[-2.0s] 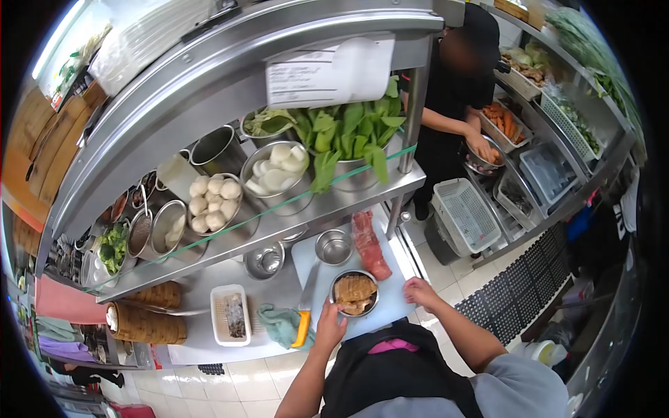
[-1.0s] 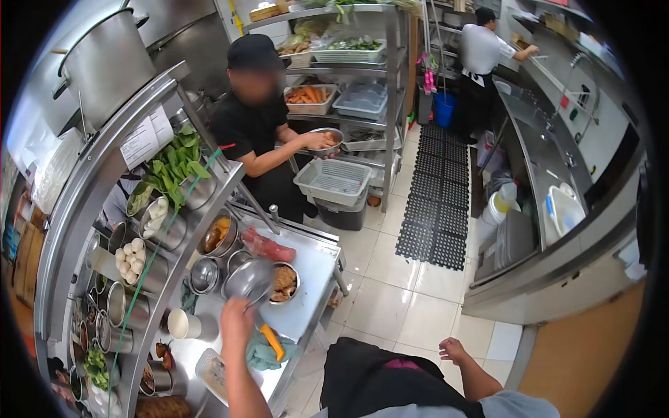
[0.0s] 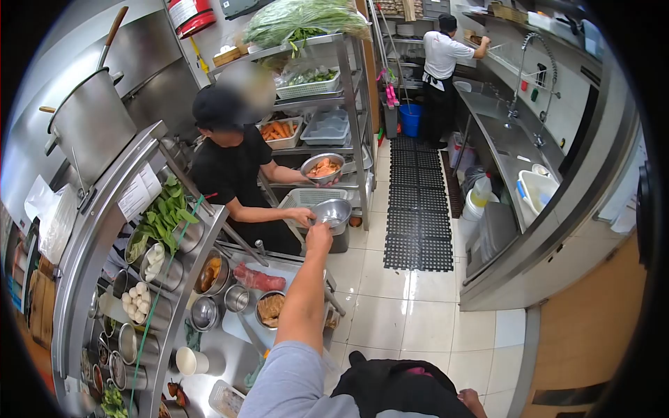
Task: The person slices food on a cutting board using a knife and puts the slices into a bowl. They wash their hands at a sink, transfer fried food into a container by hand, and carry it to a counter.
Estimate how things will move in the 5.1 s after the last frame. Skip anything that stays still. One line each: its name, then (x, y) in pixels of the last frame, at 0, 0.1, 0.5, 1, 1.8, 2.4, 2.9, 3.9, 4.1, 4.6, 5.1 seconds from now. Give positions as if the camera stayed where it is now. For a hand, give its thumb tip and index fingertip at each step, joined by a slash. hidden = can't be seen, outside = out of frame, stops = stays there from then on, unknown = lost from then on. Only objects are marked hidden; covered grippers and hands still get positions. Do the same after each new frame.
left hand: (329, 228)/(329, 226) (325, 225)/(325, 221) (331, 260)/(330, 243) (328, 350)/(329, 338) (328, 362)/(329, 352) (325, 372)/(324, 363) (329, 361)/(330, 352) (437, 276)/(437, 262) (419, 90)/(418, 118) (374, 281)/(362, 291) (340, 315)/(330, 322)
right hand: (459, 390)/(457, 389) (463, 383)/(461, 382) (464, 374)/(463, 374) (464, 366)/(462, 367) (462, 378)/(460, 378) (460, 377)/(458, 377) (462, 372)/(461, 371) (458, 364)/(457, 364) (453, 367)/(452, 366) (445, 388)/(443, 389) (447, 375)/(445, 375)

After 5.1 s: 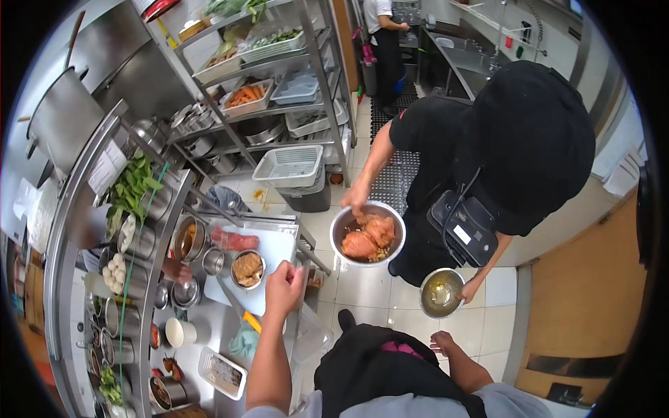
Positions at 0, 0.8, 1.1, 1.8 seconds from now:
left hand: (302, 267)/(292, 275) (305, 292)/(299, 300) (300, 275)/(293, 282) (351, 211)/(343, 213)
right hand: (431, 334)/(431, 334) (434, 356)/(434, 356) (425, 366)/(424, 366) (403, 337)/(404, 335)

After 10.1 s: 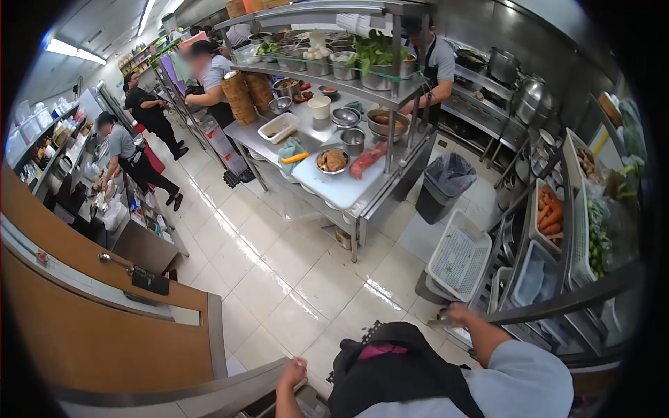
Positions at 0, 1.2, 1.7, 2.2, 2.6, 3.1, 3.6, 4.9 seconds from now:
steel bowl of sliced brown food: (332, 161) (334, 168) (272, 111) (244, 65) (270, 33) hidden hidden hidden
small straight-sided steel pot: (353, 141) (353, 141) (353, 141) (353, 141) (353, 141) (353, 141) (353, 141) (338, 128)
left hand: (302, 360)/(304, 361) (291, 177)/(294, 173) (264, 131)/(265, 120) (237, 81)/(232, 74) (267, 39)/(263, 38) (295, 39)/(295, 33) (287, 41)/(288, 32) (301, 160)/(303, 152)
right hand: (447, 314)/(446, 309) (335, 182)/(341, 183) (280, 127)/(284, 127) (270, 118)/(272, 119) (294, 135)/(296, 136) (311, 160)/(313, 163) (312, 158)/(313, 160) (334, 136)/(339, 136)

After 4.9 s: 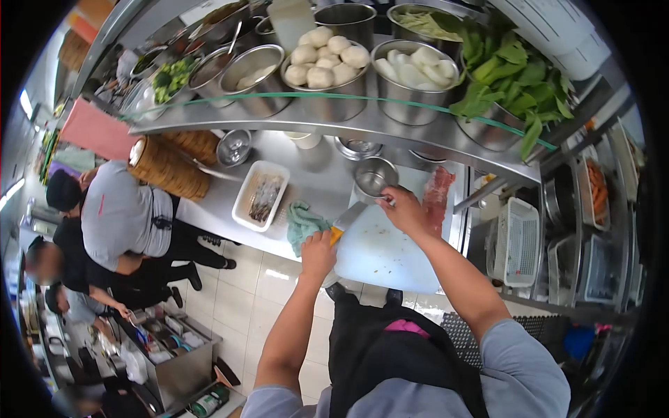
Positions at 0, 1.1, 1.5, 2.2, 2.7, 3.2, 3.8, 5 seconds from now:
small straight-sided steel pot: (375, 179) (322, 164) stops
yellow-handled knife: (343, 223) (333, 221) (333, 221) (333, 221) (346, 221) (358, 256) (369, 264) (366, 264)
white paper tub: (303, 139) (303, 139) (298, 134) (324, 203) (311, 196) stops
steel strainer of fried food: hidden (428, 143) (433, 146) (429, 191) (421, 189) (414, 184) (407, 187) (391, 191)
green cloth: (304, 225) (304, 225) (304, 225) (304, 225) (304, 225) (304, 225) (304, 225) (318, 233)
left hand: (334, 246)/(330, 232) (294, 164)/(290, 150) (296, 140)/(294, 137) (320, 228)/(319, 222) (331, 240)/(333, 227) (353, 285)/(345, 271) (372, 294)/(364, 280) (348, 315)/(341, 301)
right hand: (380, 200)/(385, 194) (450, 140)/(455, 145) (451, 141)/(454, 143) (459, 214)/(462, 203) (447, 211)/(456, 208) (439, 204)/(451, 205) (433, 207)/(438, 200) (297, 248)/(292, 243)

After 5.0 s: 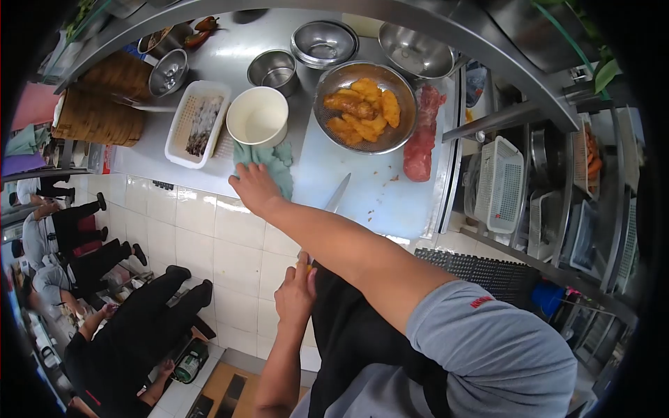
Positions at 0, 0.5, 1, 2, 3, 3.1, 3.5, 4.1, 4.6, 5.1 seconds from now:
yellow-handled knife: (333, 202) (306, 213) (316, 198) (312, 241) (520, 249) (520, 262) (525, 235) (378, 251) (442, 275) (367, 297)
green cloth: (270, 163) (314, 275) (303, 258) (492, 292) (545, 261) (546, 242) (545, 234) (507, 275) (511, 268) (474, 245)
left hand: (314, 268)/(304, 250) (305, 269)/(297, 252) (312, 260)/(306, 260) (306, 256)/(306, 258) (517, 244)/(511, 252) (528, 246)/(522, 254) (511, 252)/(515, 238) (372, 276)/(359, 259) (418, 300)/(423, 283) (352, 329)/(353, 316)
right hand: (244, 185)/(238, 179) (329, 262)/(326, 263) (268, 230)/(260, 204) (517, 293)/(507, 271) (550, 250)/(547, 245) (545, 237)/(547, 231) (544, 225)/(545, 225) (515, 260)/(506, 259) (520, 257)/(507, 250) (470, 228)/(469, 221)

